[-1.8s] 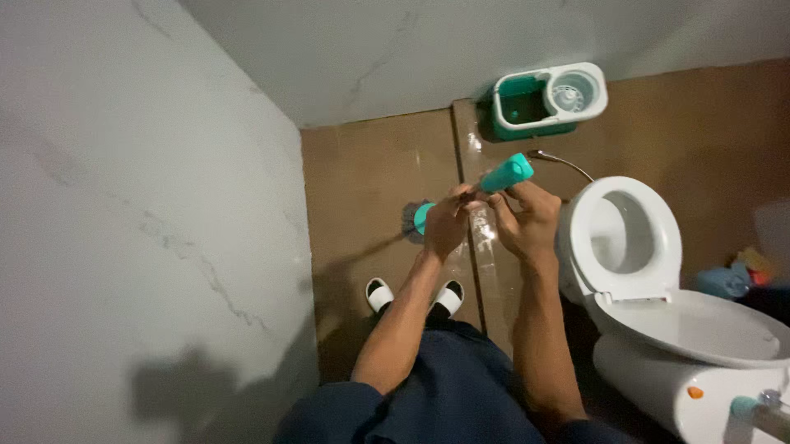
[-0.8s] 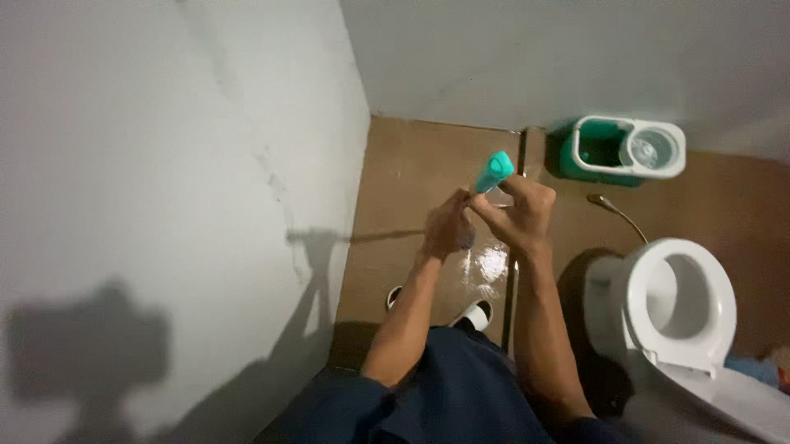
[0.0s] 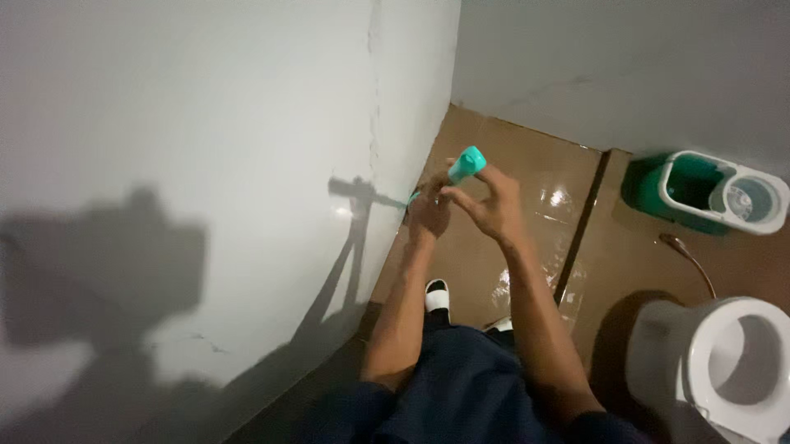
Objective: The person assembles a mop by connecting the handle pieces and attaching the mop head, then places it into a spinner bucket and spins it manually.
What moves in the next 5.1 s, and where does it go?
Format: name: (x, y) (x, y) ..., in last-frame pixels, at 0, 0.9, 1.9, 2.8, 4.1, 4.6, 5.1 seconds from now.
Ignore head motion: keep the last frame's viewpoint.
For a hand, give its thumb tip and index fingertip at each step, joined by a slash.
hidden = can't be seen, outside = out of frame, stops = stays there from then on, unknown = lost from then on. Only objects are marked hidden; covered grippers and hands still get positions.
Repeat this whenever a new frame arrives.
spin mop with teal grip and head: (446, 180) (563, 238) (611, 259) (432, 198) (589, 264) (606, 284) (632, 260)
left hand: (450, 188)/(448, 173) (541, 248)/(548, 229) (589, 274)/(579, 270) (436, 206)/(431, 204) (563, 278)/(568, 264) (589, 289)/(596, 275) (605, 263)/(626, 245)
right hand: (447, 195)/(456, 166) (591, 244)/(597, 229) (631, 263)/(649, 249) (435, 208)/(443, 193) (595, 273)/(608, 259) (619, 292)/(637, 278) (650, 271)/(667, 259)

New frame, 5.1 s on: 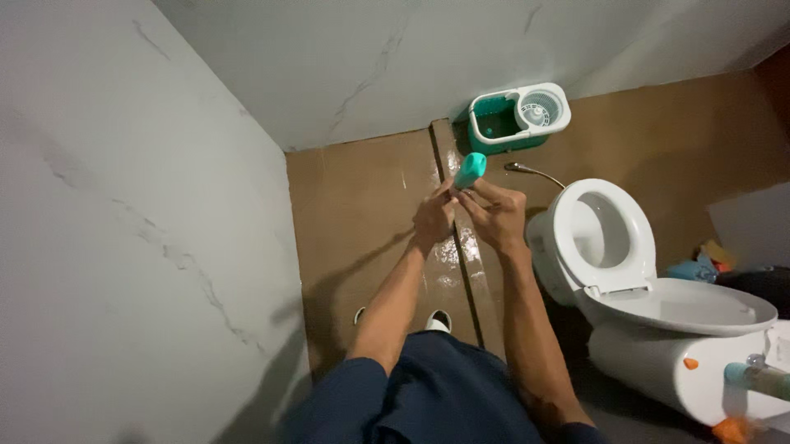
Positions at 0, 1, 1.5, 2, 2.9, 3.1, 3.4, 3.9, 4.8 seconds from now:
spin mop with teal grip and head: (456, 189) (436, 106) (448, 102) (442, 103) (366, 121) (336, 136) (309, 144) (353, 121) (460, 93)
left hand: (452, 201)/(456, 178) (436, 121)/(441, 104) (443, 118)/(451, 108) (443, 114)/(439, 121) (371, 131)/(370, 125) (342, 143)/(337, 146) (315, 158)/(310, 153) (354, 136)/(349, 133) (460, 109)/(450, 92)
right hand: (457, 192)/(462, 176) (442, 103)/(446, 93) (452, 91)/(456, 79) (450, 91)/(453, 84) (361, 116)/(362, 98) (332, 136)/(332, 120) (309, 141)/(306, 125) (357, 112)/(355, 101) (477, 80)/(480, 61)

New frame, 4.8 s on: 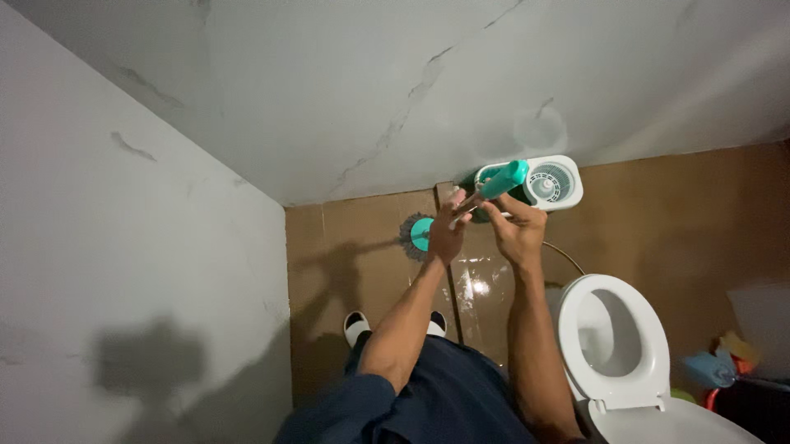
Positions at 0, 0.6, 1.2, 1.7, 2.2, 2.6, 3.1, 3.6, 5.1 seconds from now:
spin mop with teal grip and head: (469, 205) (425, 199) (372, 208) (314, 219) (372, 200) (429, 194) (446, 199) (384, 204) (424, 192)
left hand: (468, 214)/(458, 194) (425, 210)/(425, 202) (375, 212)/(372, 201) (319, 219)/(315, 211) (372, 206)/(365, 198) (430, 197)/(428, 190) (439, 208)/(442, 200) (386, 207)/(385, 205) (426, 202)/(422, 189)
right hand: (486, 203)/(490, 186) (425, 202)/(431, 182) (375, 220)/(381, 207) (316, 225)/(330, 222) (385, 204)/(392, 201) (437, 196)/(455, 201) (449, 191)/(464, 204) (379, 204)/(395, 199) (430, 192)/(443, 195)

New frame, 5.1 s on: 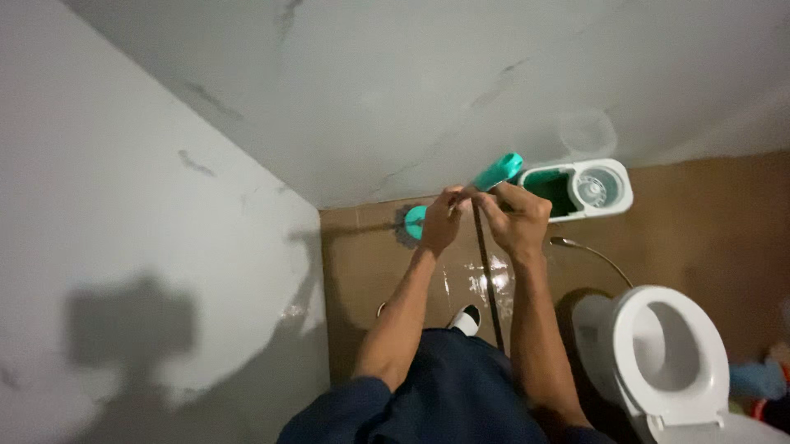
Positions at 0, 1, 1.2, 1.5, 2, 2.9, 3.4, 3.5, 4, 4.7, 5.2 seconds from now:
spin mop with teal grip and head: (468, 191) (473, 199) (443, 202) (377, 212) (356, 215) (490, 203) (484, 208) (474, 206) (382, 210) (342, 215) (411, 195)
left hand: (467, 202)/(463, 189) (464, 206)/(470, 196) (441, 204)/(442, 203) (379, 224)/(376, 205) (352, 223)/(349, 213) (489, 212)/(489, 203) (475, 221)/(483, 202) (469, 215)/(472, 203) (392, 213)/(388, 204) (343, 220)/(345, 212) (411, 205)/(408, 193)
right hand: (477, 192)/(491, 195) (486, 193)/(493, 188) (443, 197)/(453, 192) (378, 211)/(386, 201) (356, 219)/(359, 207) (499, 201)/(510, 196) (492, 206)/(499, 197) (479, 206)/(490, 188) (370, 214)/(377, 199) (347, 221)/(348, 205) (413, 198)/(414, 184)

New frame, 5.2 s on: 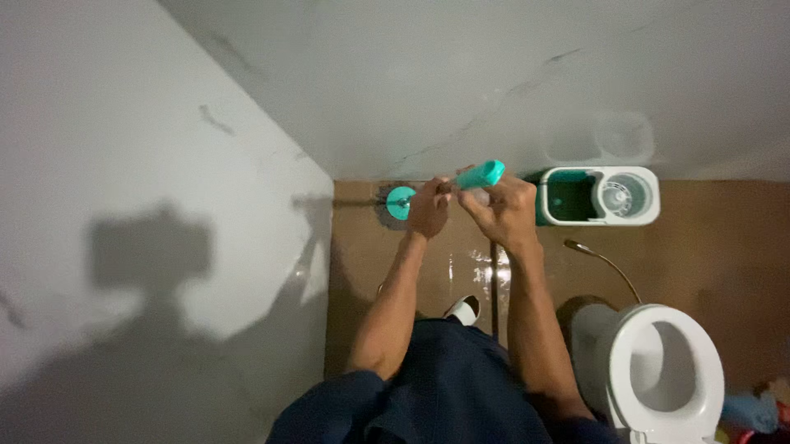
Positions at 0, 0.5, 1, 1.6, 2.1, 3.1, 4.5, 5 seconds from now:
spin mop with teal grip and head: (451, 185) (523, 195) (497, 195) (385, 199) (359, 197) (501, 197) (389, 222) (380, 226)
left hand: (446, 194)/(445, 182) (516, 203)/(521, 193) (503, 198)/(500, 196) (388, 199)/(385, 196) (373, 212)/(356, 184) (504, 204)/(503, 191) (396, 221)/(394, 216) (383, 230)/(381, 220)
right hand: (457, 190)/(460, 176) (541, 197)/(543, 186) (505, 196)/(514, 189) (379, 207)/(385, 198) (362, 204)/(364, 189) (511, 195)/(524, 188) (382, 223)/(390, 213) (382, 233)/(383, 221)

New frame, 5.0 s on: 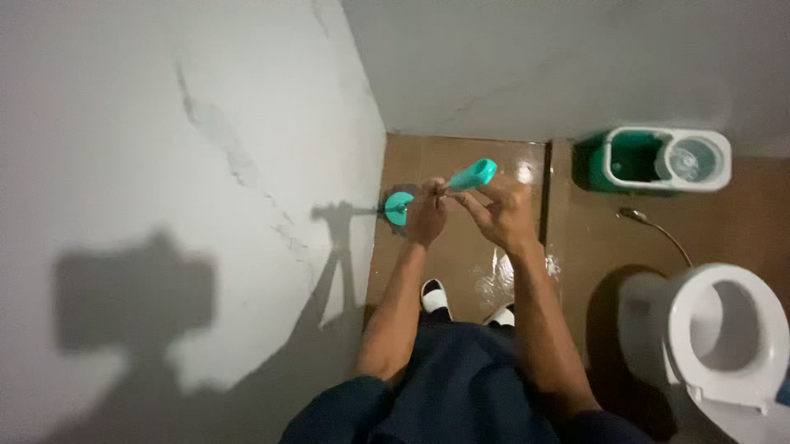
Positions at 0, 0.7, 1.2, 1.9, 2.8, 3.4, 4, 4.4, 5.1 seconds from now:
spin mop with teal grip and head: (444, 189) (561, 211) (634, 237) outside outside outside outside outside outside
left hand: (439, 195)/(438, 183) (551, 218)/(554, 203) (612, 241)/(620, 233) (754, 266)/(778, 252) outside outside outside outside (775, 223)/outside
right hand: (457, 195)/(458, 183) (584, 221)/(592, 209) (671, 254)/(684, 244) outside outside outside outside outside outside

